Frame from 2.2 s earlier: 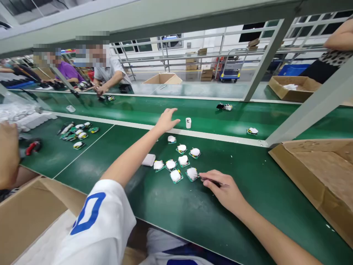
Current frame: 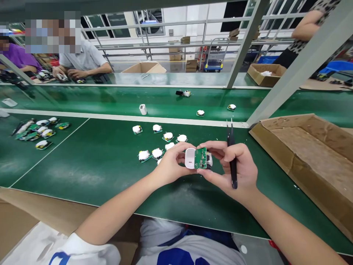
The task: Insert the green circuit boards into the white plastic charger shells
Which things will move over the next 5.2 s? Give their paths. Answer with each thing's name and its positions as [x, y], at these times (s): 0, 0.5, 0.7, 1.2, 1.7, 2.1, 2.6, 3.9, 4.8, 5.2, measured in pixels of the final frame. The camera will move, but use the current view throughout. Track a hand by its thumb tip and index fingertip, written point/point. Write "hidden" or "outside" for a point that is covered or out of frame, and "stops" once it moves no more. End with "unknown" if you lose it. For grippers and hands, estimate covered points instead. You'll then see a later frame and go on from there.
black tweezers: [232, 156] [220, 159] [218, 158] [216, 154] [211, 153] [224, 153] [222, 158] [224, 164] [223, 166] [221, 165]
green circuit board: [202, 158] [197, 160] [196, 160] [193, 160] [195, 162] [191, 155] [191, 157] [187, 156] stops
left hand: [200, 171]/[198, 153] [199, 172]/[201, 155] [201, 174]/[202, 156] [195, 166]/[198, 152] [193, 164]/[198, 156] [188, 161]/[194, 148] [184, 160]/[194, 149] [189, 160]/[189, 154] [189, 157]/[187, 152] [185, 156]/[187, 153]
right hand: [200, 169]/[226, 163] [196, 169]/[214, 165] [195, 168]/[211, 166] [192, 167]/[210, 159] [191, 161]/[207, 156] [214, 143]/[207, 148] [211, 148]/[209, 148] [218, 151]/[217, 152] [216, 155]/[213, 157] [215, 155]/[212, 156]

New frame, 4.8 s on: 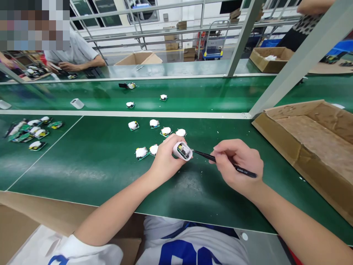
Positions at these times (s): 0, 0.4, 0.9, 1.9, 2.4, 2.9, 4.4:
white charger shell: [183, 151] [184, 152] [182, 150] [183, 152] [186, 156] [186, 157] [188, 160]
green circuit board: [184, 151] [185, 152] [183, 150] [184, 152] [187, 156] [187, 157] [188, 160]
left hand: [189, 153]/[186, 148] [184, 152]/[186, 149] [183, 151]/[184, 147] [193, 155]/[191, 146] [192, 155]/[194, 151] [187, 154]/[193, 153] [192, 160]/[196, 161]
right hand: [217, 150]/[214, 153] [216, 150]/[213, 152] [214, 151]/[211, 153] [208, 152]/[196, 151] [201, 155]/[195, 151] [203, 158]/[193, 152] [202, 160]/[194, 159]

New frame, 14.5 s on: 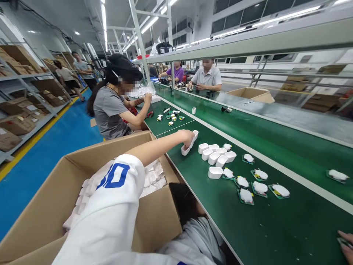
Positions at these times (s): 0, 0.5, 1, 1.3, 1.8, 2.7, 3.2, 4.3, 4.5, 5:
black tweezers: hidden hidden outside outside outside [264, 141] hidden outside outside outside
bunch of white charger shells: [190, 142] [199, 141] stops
white charger shell: hidden [192, 152] [192, 152] [192, 152] [192, 152] [192, 152] [194, 152] [299, 209] [296, 212] [307, 215]
green circuit board: [338, 176] [338, 176] [338, 176] [338, 176] [338, 176] [308, 180] [294, 183] outside outside outside
green circuit board: hidden hidden outside outside [346, 192] [291, 199] stops
green circuit board: hidden hidden [350, 234] outside stops
left hand: [185, 151]/[192, 140] [152, 138]/[153, 130] [172, 145]/[173, 141] [209, 150]/[212, 147] [179, 151]/[184, 146] [185, 145]/[186, 143] [195, 155]/[194, 150] [319, 235]/[314, 211] [324, 243]/[319, 219] [333, 247]/[324, 223]

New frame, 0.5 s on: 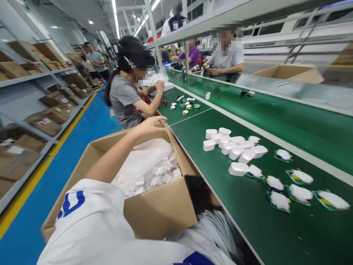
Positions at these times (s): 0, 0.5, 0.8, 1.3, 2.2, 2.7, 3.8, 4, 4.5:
black tweezers: hidden outside outside outside [307, 134] hidden outside outside outside
white charger shell: [209, 145] [209, 145] [209, 145] [209, 145] [209, 145] [211, 146] outside outside outside
green circuit board: hidden outside outside outside [334, 207] stops
left hand: [166, 129]/[166, 121] [188, 137]/[188, 133] [232, 144]/[235, 142] [195, 145]/[201, 139] [201, 138]/[202, 135] [213, 149]/[211, 143] outside outside outside

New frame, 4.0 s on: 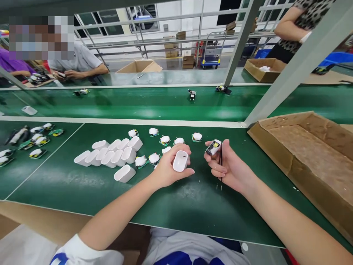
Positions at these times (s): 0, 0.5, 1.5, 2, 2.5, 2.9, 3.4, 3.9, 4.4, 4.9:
black tweezers: [220, 163] [216, 169] [222, 156] [218, 161] [218, 151] [216, 158] [213, 165] [221, 156] [219, 157] [210, 180]
white charger shell: [180, 160] [178, 165] [185, 159] [186, 161] [182, 156] [183, 158] [187, 163] [189, 160] [190, 164] [191, 174]
green circuit board: [213, 148] [206, 154] [203, 158] [202, 155] [204, 168] [205, 155] [202, 160] [210, 148] [205, 155] [195, 175]
left hand: [195, 171]/[190, 155] [188, 182]/[187, 161] [195, 169]/[190, 152] [200, 175]/[194, 158] [196, 167]/[190, 151] [196, 166]/[193, 153] [201, 173]/[197, 158] [201, 174]/[191, 143] [204, 181]/[195, 159] [207, 191]/[201, 170]
right hand: [215, 142]/[207, 147] [208, 151]/[200, 146] [204, 152]/[201, 151] [202, 153]/[202, 145] [208, 150]/[203, 147] [203, 156]/[200, 158] [203, 147]/[200, 149] [210, 145]/[209, 139] [200, 160]/[201, 145] [193, 183]/[188, 167]

